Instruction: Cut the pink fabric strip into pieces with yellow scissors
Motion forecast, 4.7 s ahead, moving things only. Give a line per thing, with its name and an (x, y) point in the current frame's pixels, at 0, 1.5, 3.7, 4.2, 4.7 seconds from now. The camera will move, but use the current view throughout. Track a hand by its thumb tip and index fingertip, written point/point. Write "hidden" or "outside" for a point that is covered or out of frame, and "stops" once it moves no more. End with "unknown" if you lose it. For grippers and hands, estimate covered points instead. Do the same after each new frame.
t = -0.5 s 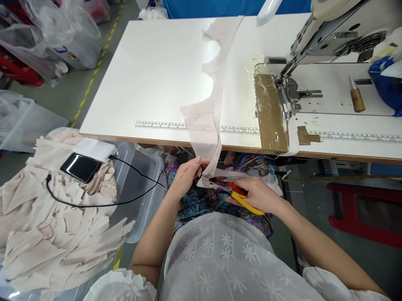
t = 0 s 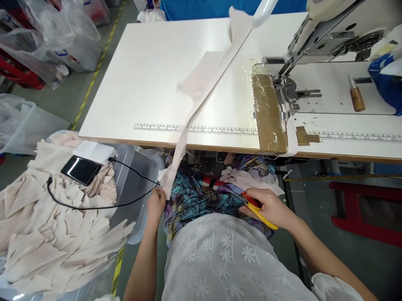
yellow-handled scissors: (254, 207) (238, 192) (321, 220) (238, 198) (228, 192)
pale pink fabric strip: (202, 88) (200, 100) (198, 113) stops
left hand: (168, 186)/(167, 188) (209, 179)/(211, 184) (202, 182)/(201, 186) (205, 187)/(206, 190) (202, 187)/(205, 191)
right hand: (237, 204)/(255, 205) (224, 194)/(242, 193) (299, 211)/(302, 218) (223, 203)/(240, 200) (220, 197)/(235, 192)

